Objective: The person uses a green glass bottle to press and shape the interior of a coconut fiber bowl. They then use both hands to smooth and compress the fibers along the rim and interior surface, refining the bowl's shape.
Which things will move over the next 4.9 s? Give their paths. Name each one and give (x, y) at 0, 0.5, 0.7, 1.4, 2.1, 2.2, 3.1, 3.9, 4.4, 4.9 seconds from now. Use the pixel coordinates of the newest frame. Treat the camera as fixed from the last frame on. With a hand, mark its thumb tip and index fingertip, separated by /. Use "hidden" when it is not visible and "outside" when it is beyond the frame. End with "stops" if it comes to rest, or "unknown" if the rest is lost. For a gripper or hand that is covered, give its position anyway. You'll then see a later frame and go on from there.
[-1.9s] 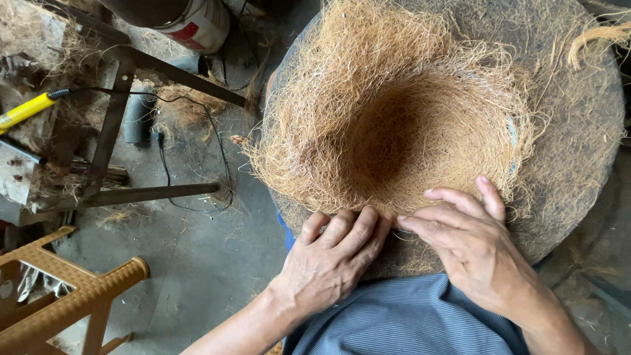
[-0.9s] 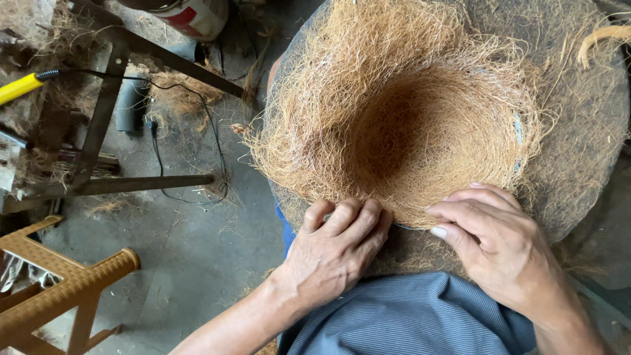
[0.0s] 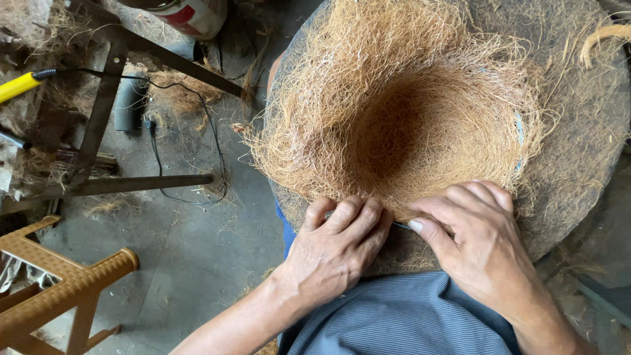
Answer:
left hand: (378, 235)/(388, 210) (371, 225)/(384, 204) (364, 217)/(375, 198) (384, 252)/(405, 228) (384, 247)/(406, 221) (383, 248)/(406, 223) (392, 251)/(418, 224) (422, 270)/(428, 229) (427, 267)/(426, 222) (422, 248)/(426, 220)
right hand: (411, 225)/(411, 214) (420, 223)/(401, 223) (421, 227)/(401, 224) (422, 226)/(403, 222) (439, 241)/(433, 211) (437, 243)/(434, 218) (444, 219)/(436, 204) (444, 213)/(434, 206) (484, 234)/(467, 194) (463, 216)/(460, 210)

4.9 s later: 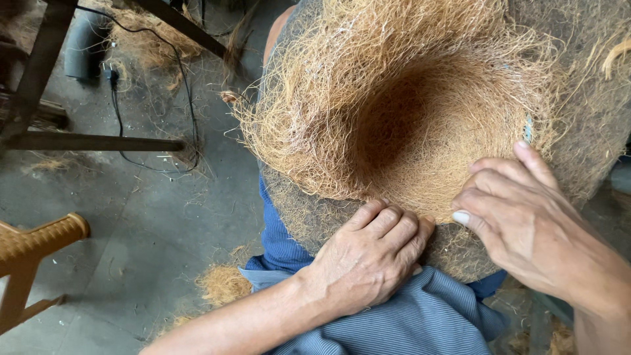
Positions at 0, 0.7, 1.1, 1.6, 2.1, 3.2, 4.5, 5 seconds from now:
left hand: (422, 250)/(429, 221) (432, 268)/(440, 213) (434, 265)/(439, 214) (433, 268)/(438, 216) (434, 267)/(437, 215) (433, 260)/(438, 214) (390, 230)/(404, 213) (392, 224)/(403, 209)
right hand: (463, 219)/(460, 212) (461, 211)/(454, 206) (457, 252)/(488, 221) (484, 232)/(476, 223) (477, 217)/(475, 208) (455, 233)/(446, 215) (439, 240)/(418, 218) (426, 241)/(412, 209)

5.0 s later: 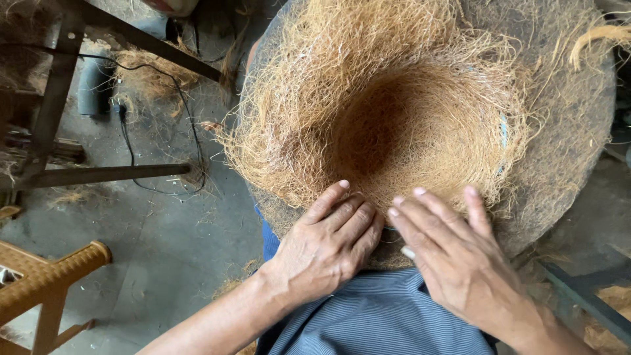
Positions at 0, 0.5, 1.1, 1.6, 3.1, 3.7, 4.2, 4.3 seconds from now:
left hand: (372, 233)/(383, 217) (376, 236)/(377, 212) (375, 242)/(380, 226) (391, 228)/(390, 220) (371, 228)/(403, 189) (348, 214)/(356, 209) (348, 228)/(354, 207) (331, 233)/(332, 207)
right hand: (410, 247)/(392, 216) (411, 244)/(394, 221) (406, 262)/(414, 240) (412, 217)/(400, 210) (397, 247)/(395, 220) (378, 251)/(371, 217) (407, 250)/(422, 198) (508, 222)/(510, 175)

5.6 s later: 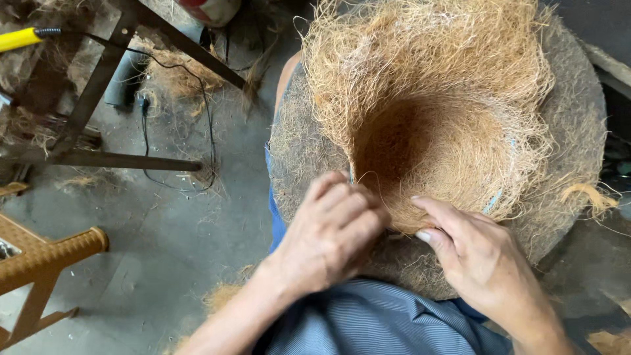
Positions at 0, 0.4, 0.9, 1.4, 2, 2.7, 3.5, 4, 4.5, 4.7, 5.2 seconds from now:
left hand: (373, 220)/(386, 211) (396, 240)/(409, 226) (398, 231)/(402, 226) (395, 238)/(399, 230) (387, 342)/(365, 336) (405, 241)/(402, 226) (405, 240)/(399, 225) (394, 245)/(411, 223) (398, 243)/(401, 224) (398, 244)/(401, 223) (364, 233)/(369, 222)
right hand: (424, 235)/(417, 201) (421, 227)/(412, 193) (422, 225)/(405, 190) (419, 227)/(407, 195) (421, 224)/(407, 197) (445, 222)/(433, 190) (425, 247)/(415, 223) (432, 248)/(411, 228) (425, 250)/(421, 232) (412, 252)/(410, 229) (411, 248)/(406, 231)

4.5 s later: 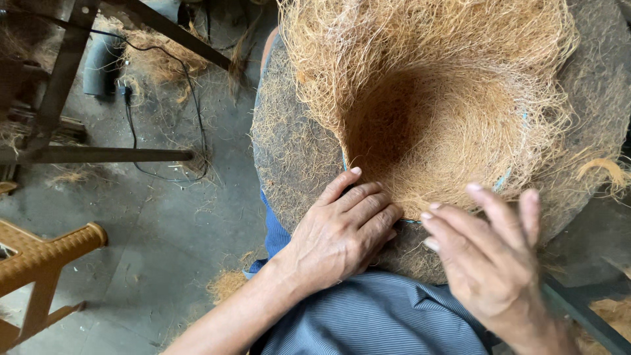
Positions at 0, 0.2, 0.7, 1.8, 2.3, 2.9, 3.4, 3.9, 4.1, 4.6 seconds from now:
left hand: (398, 230)/(401, 209) (398, 231)/(401, 208) (361, 222)/(366, 210) (385, 233)/(394, 209) (387, 232)/(393, 209) (386, 232)/(391, 210) (390, 233)/(377, 199) (394, 226)/(369, 208) (393, 223)/(370, 206) (320, 194)/(291, 151)
right hand: (426, 235)/(422, 217) (413, 238)/(410, 214) (412, 233)/(406, 215) (410, 231)/(401, 215) (405, 232)/(399, 214) (406, 233)/(398, 196) (408, 235)/(393, 207) (403, 240)/(401, 202) (394, 236)/(393, 207) (603, 168)/outside

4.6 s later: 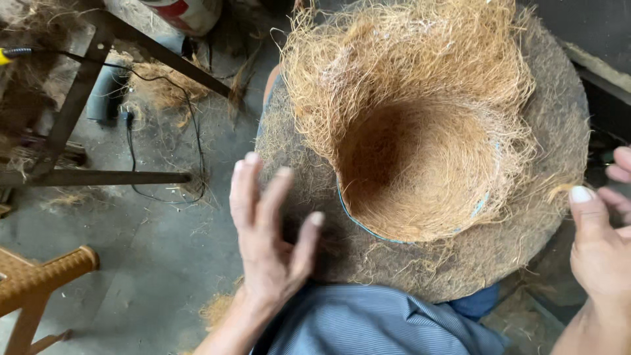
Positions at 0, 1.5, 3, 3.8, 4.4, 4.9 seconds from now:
left hand: (316, 216)/(289, 176) (378, 248)/(386, 234) (386, 260)/(404, 239) (395, 257)/(407, 237) (403, 256)/(407, 235) (401, 252)/(404, 237)
right hand: (579, 191)/(621, 160) (403, 248)/(400, 231) (413, 237)/(400, 219) (435, 226)/(429, 223) (429, 225)/(430, 227) (423, 245)/(416, 232)

